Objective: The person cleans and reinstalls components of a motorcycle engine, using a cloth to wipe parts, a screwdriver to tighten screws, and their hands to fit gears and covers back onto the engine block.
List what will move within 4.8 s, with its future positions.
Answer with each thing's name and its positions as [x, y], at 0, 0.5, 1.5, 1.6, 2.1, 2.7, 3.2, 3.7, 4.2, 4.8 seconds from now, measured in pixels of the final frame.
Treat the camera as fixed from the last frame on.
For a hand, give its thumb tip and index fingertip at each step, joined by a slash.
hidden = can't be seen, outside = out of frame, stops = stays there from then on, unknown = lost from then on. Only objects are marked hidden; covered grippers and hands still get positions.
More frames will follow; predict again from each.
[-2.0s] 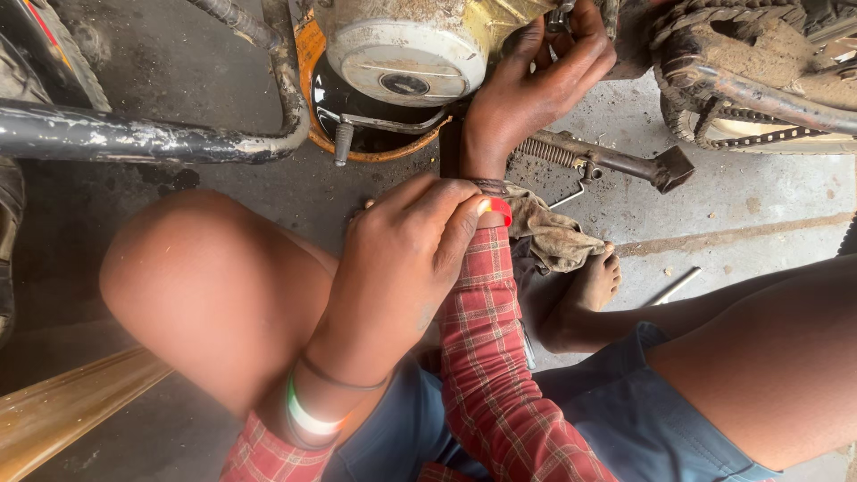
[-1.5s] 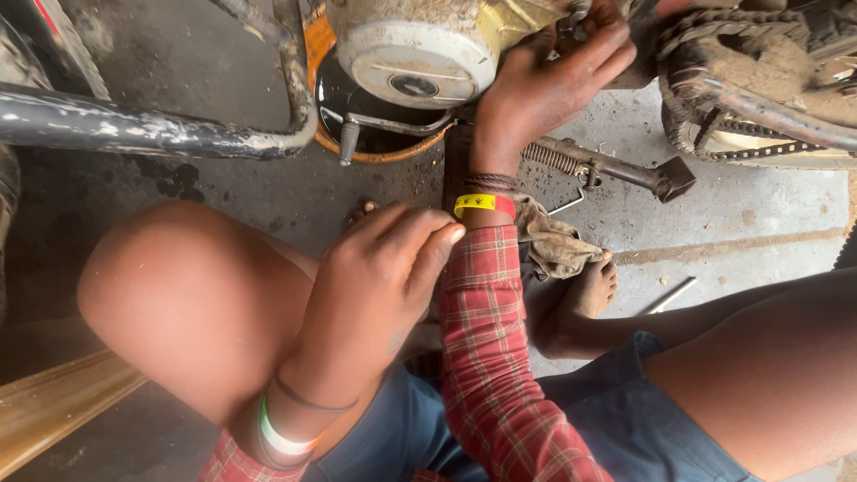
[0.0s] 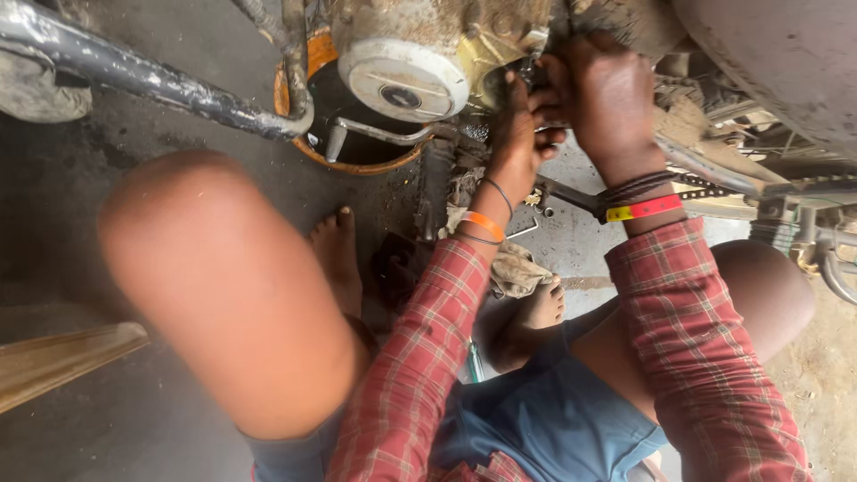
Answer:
green-handled screwdriver: [473, 351] [473, 351] [473, 351] [473, 351] [473, 351] [473, 351] [473, 351] [473, 351] [473, 351] [489, 328]
left hand: [509, 72]/[560, 105] [514, 69]/[557, 93] [522, 75]/[538, 108] [542, 88]/[550, 128] [517, 113]/[515, 102] [504, 61]/[508, 27] [509, 55]/[513, 18] [505, 53]/outside [493, 58]/[447, 57] [511, 37]/[488, 13]
right hand: [551, 61]/[558, 59] [548, 52]/[562, 47] [553, 43]/[563, 37] [556, 48]/[569, 37] [554, 77]/[571, 62] [550, 79]/[572, 60] [557, 61]/[578, 46] [551, 109]/[560, 100] [494, 302]/[495, 300] [473, 308]/[479, 307]

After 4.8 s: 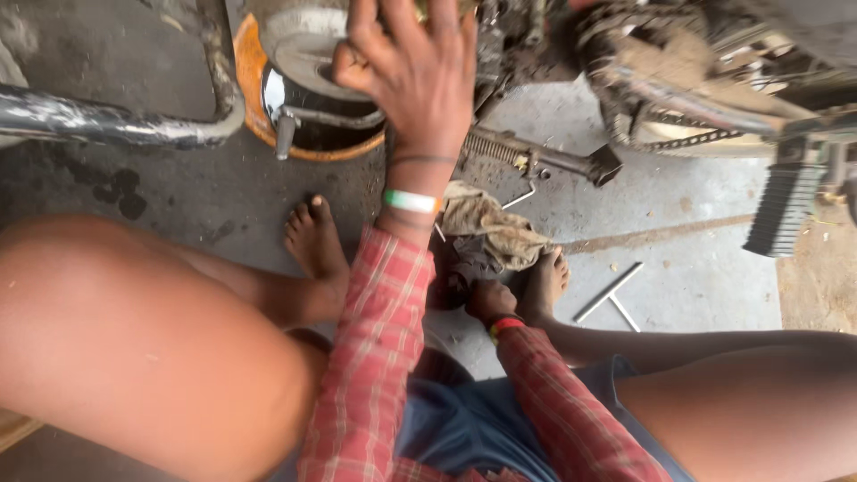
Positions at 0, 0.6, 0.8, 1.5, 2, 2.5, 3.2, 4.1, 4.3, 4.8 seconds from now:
green-handled screwdriver: [487, 312] [500, 298] [502, 303] [549, 379] [534, 326] [523, 260] [492, 268] [455, 333] [480, 386] [473, 334]
black cloth: [459, 268] [421, 257] [444, 248] [433, 264] [426, 275] stops
left hand: outside [469, 233]/[435, 231] [449, 234]/[453, 246] [503, 212]/[493, 219] [518, 71]/[527, 42] [514, 56]/[532, 43] [505, 156]/[556, 171] [499, 238]/[540, 267] [493, 185]/[493, 150] [498, 133]/[490, 82]
right hand: [472, 291]/[479, 289] [490, 292]/[500, 285] [496, 278]/[494, 274] [541, 374]/[558, 306] [526, 361]/[548, 277] [517, 325]/[552, 282] [501, 312]/[533, 273] [513, 331]/[531, 291] [492, 342]/[527, 304] [497, 328]/[520, 288]

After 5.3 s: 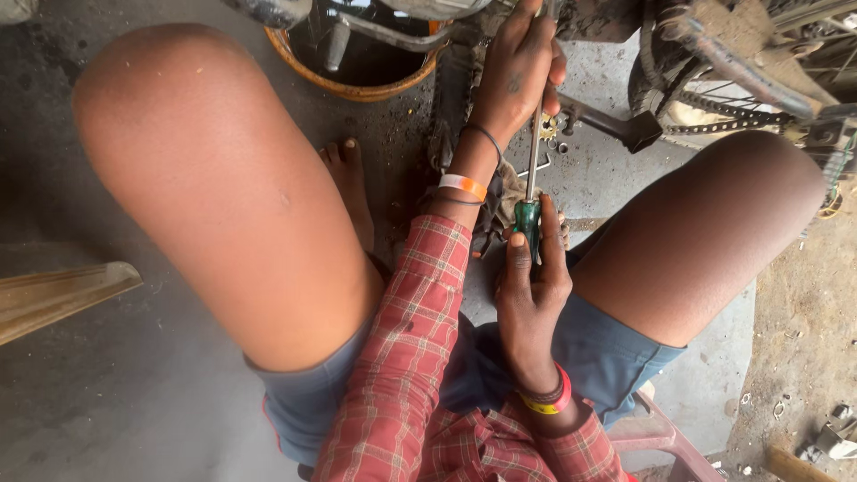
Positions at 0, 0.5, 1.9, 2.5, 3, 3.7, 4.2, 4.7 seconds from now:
green-handled screwdriver: [536, 141] [536, 111] [564, 143] [547, 155] [556, 109] [517, 127] [517, 120] [537, 127]
left hand: [545, 18]/[564, 5] [524, 122]/[580, 120] [574, 27]/outside [567, 11]/[583, 2] outside [524, 2]/outside outside outside/[544, 9]
right hand: [517, 237]/[544, 196] [526, 216]/[548, 178] [537, 245]/[582, 207] [547, 245]/[560, 207] [554, 213]/[560, 183] [500, 243]/[527, 203] [491, 213]/[524, 177] [527, 222]/[552, 179]

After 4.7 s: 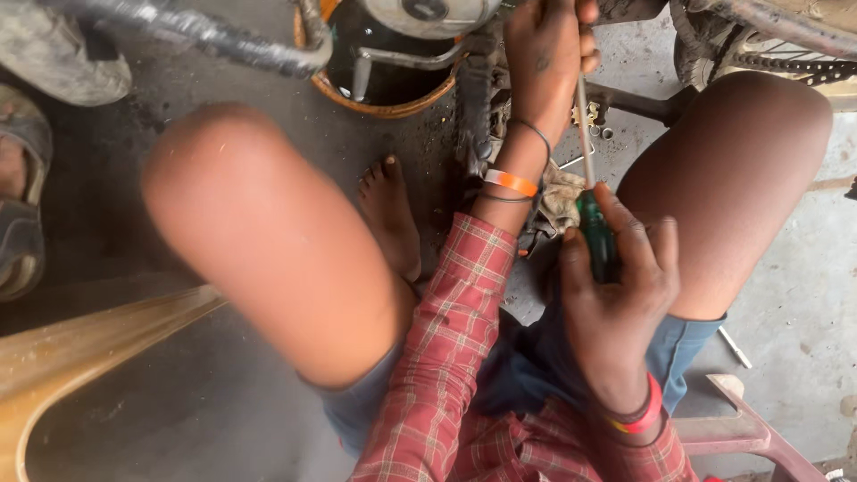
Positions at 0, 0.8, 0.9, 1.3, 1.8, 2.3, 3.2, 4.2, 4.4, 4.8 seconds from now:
green-handled screwdriver: [584, 134] [599, 149] [594, 148] [573, 148] [546, 152] [546, 151] [560, 139] [603, 145] stops
left hand: outside/[583, 6] [604, 34]/outside [598, 35]/outside [584, 35]/outside [570, 37]/outside [573, 39]/outside [581, 49]/[598, 1] [603, 57]/[630, 38] [600, 59]/[628, 42] [594, 51]/[623, 33]
right hand: [579, 237]/[604, 191] [595, 246]/[631, 210] [590, 248]/[625, 212] [561, 237]/[590, 206] [530, 233]/[551, 198] [526, 231]/[539, 192] [535, 211]/[563, 154] [587, 220]/[605, 154] stops

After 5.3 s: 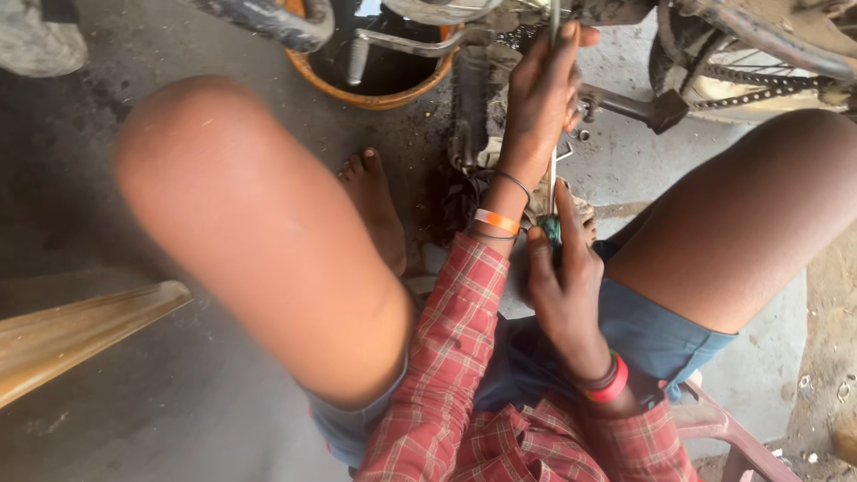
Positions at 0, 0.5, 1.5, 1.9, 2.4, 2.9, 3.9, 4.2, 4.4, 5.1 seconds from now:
green-handled screwdriver: [553, 161] [581, 144] [562, 134] [568, 126] [551, 133] [544, 132] [586, 134] [584, 131] [581, 132] [542, 147]
left hand: [568, 38]/[594, 45] [585, 6]/[622, 40] outside/[592, 41] outside/[602, 2] outside/[579, 37] [570, 3]/[564, 55] [602, 20]/[619, 17] [592, 15]/[608, 21] [588, 12]/[602, 28] [580, 46]/[581, 12]
right hand: [537, 231]/[565, 181] [558, 235]/[588, 174] [542, 217]/[563, 175] [567, 193]/[568, 152] [547, 186]/[549, 152] [521, 183]/[545, 149] [597, 198]/[582, 164] [608, 185]/[577, 158] [605, 182]/[572, 158] [550, 185]/[523, 166]

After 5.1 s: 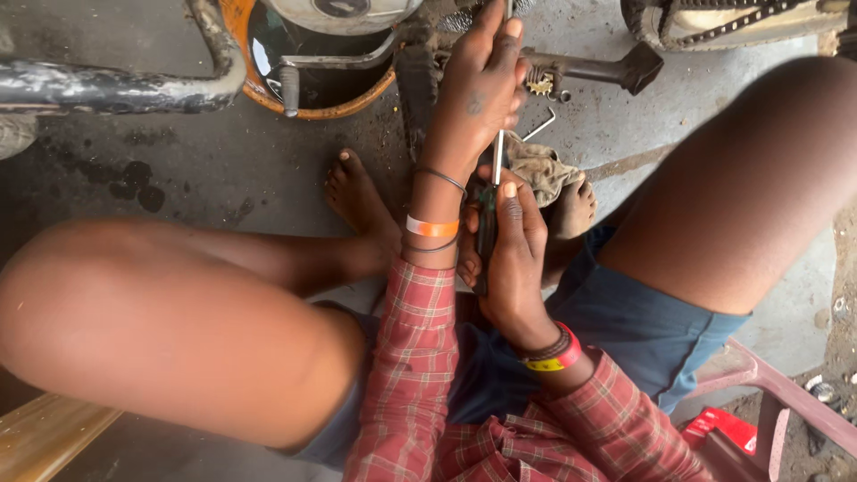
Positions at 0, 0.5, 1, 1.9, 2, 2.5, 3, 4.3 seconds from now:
green-handled screwdriver: [499, 145] [490, 150] [479, 148] [489, 115] [490, 118] [479, 126] [486, 129] [509, 123]
left hand: [522, 27]/outside [516, 18]/outside [495, 42]/outside [499, 28]/outside [509, 47]/[489, 6] [491, 34]/outside [500, 32]/outside outside
right hand: [510, 188]/[481, 170] [506, 182]/[473, 170] [494, 173]/[473, 158] [483, 177]/[471, 165] [487, 177]/[477, 166] [487, 190]/[458, 177] [495, 186]/[468, 196] [496, 232]/[530, 183]

